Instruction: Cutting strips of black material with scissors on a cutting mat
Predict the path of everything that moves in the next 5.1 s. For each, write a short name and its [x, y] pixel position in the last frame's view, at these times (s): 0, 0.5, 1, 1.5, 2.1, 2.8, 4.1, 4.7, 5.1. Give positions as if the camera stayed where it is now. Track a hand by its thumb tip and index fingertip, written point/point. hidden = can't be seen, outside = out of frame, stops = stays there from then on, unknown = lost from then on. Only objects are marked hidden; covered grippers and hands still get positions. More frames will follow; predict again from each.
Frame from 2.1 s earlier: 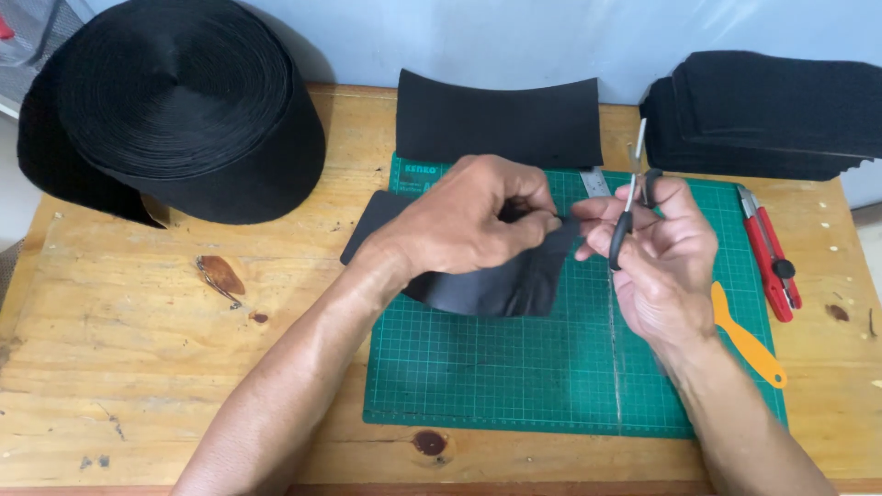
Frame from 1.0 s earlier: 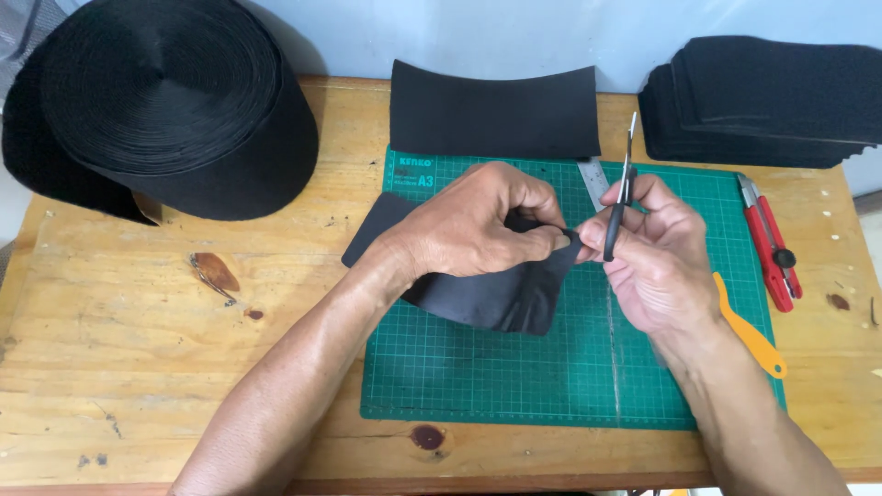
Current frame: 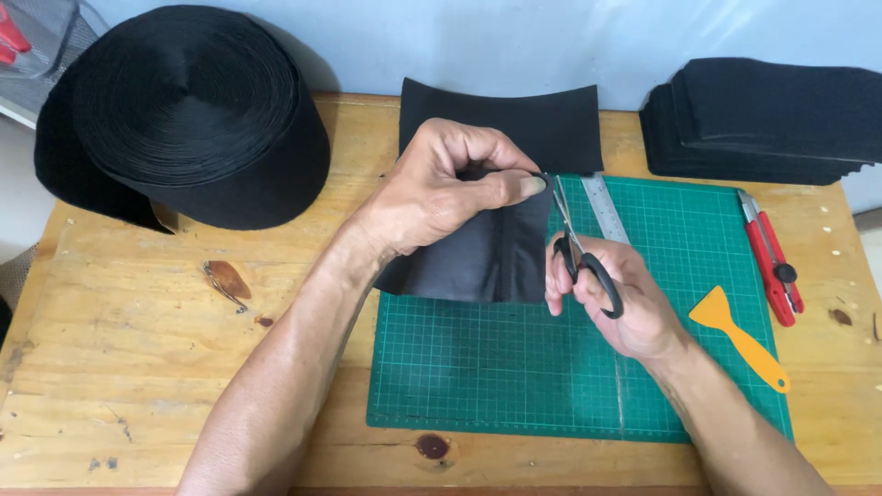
black-handled scissors: [575, 245] [570, 241] [567, 238] [563, 245] [560, 249] [560, 248] [621, 196] [722, 179] [572, 225]
black strip with rounded corners: [455, 256] [459, 258] [460, 258] [444, 260] [434, 261] [433, 261] [422, 270] [390, 283] [439, 302]
left hand: [537, 183]/[540, 189] [543, 184]/[546, 188] [543, 183]/[547, 189] [530, 190]/[530, 198] [518, 201]/[523, 204] [516, 203]/[522, 207] [514, 178]/[498, 200] [479, 243]/[442, 222] [534, 292]/[505, 268]
right hand: [577, 276]/[567, 293] [568, 275]/[553, 295] [564, 272]/[555, 298] [557, 273]/[562, 297] [562, 273]/[573, 301] [562, 276]/[572, 302] [588, 227]/[616, 230] [670, 204]/[659, 182] [552, 259]/[599, 222]

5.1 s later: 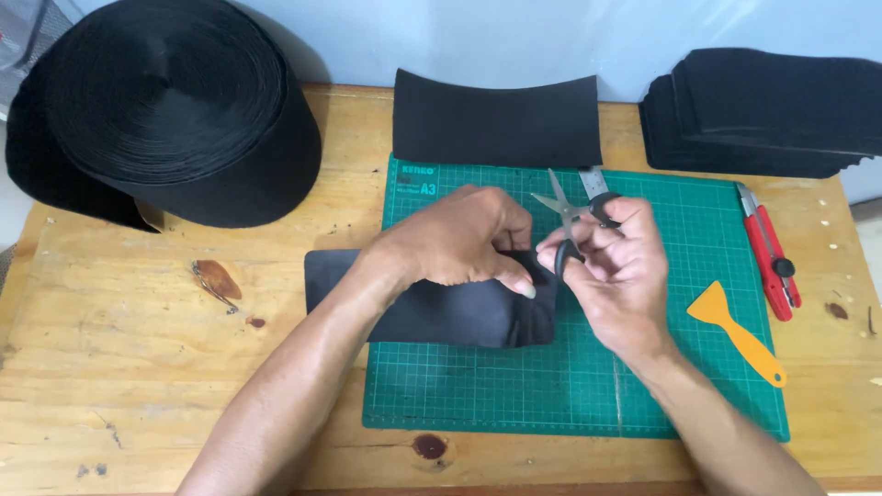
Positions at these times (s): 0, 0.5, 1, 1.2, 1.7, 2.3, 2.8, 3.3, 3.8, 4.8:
black-handled scissors: [571, 223] [640, 193] [579, 229] [568, 238] [560, 238] [557, 241] [556, 239] [603, 206] [612, 205] [652, 179]
black strip with rounded corners: [434, 303] [454, 279] [446, 263] [447, 267] [445, 268] [444, 271] [442, 272] [428, 292] [444, 284] [493, 216]
left hand: [531, 292]/[502, 268] [539, 223]/[514, 227] [528, 179]/[512, 194] [531, 183]/[507, 202] [529, 190]/[534, 193] [529, 193]/[526, 207] [522, 195]/[536, 204] [536, 264]/[546, 193] [537, 250]/[536, 240] [628, 260]/[613, 305]
right hand: [549, 258]/[597, 220] [606, 221]/[618, 205] [571, 257]/[566, 278] [548, 268]/[557, 291] [554, 259]/[551, 294] [549, 260]/[554, 296] [540, 268]/[557, 300] [574, 241]/[570, 245] [580, 240]/[592, 221] [613, 209]/[629, 197]

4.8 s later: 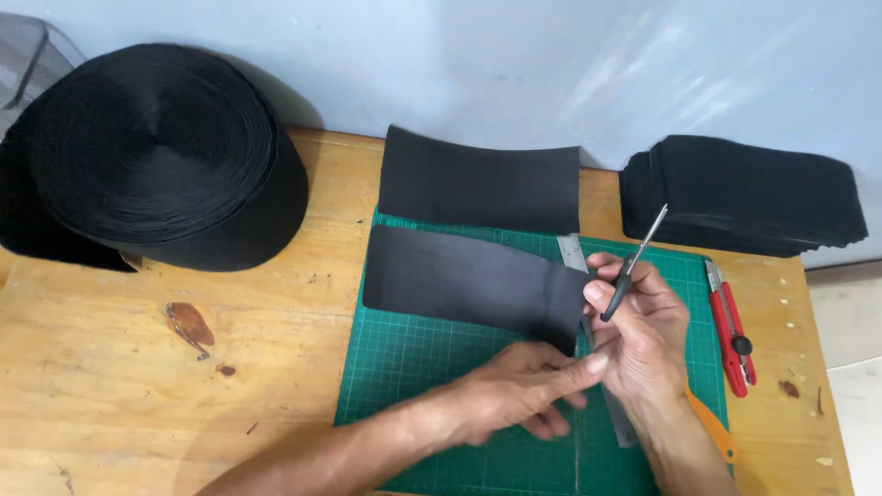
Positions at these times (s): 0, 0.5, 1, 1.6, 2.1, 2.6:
black-handled scissors: [630, 265] [617, 275] [595, 277] [572, 297] [646, 284] [630, 270]
black strip with rounded corners: [475, 280] [500, 226] [463, 213] [469, 207] [506, 234] [458, 167]
left hand: [595, 351]/[580, 379] [542, 293]/[534, 286] [519, 262]/[510, 242] [516, 246]/[515, 217] [548, 279]/[546, 247] [484, 214]/[473, 189]
right hand: [591, 287]/[607, 277] [578, 301]/[591, 283] [585, 307]/[570, 316] [560, 326]/[562, 340] [596, 307]/[600, 274] [616, 298]/[642, 273]

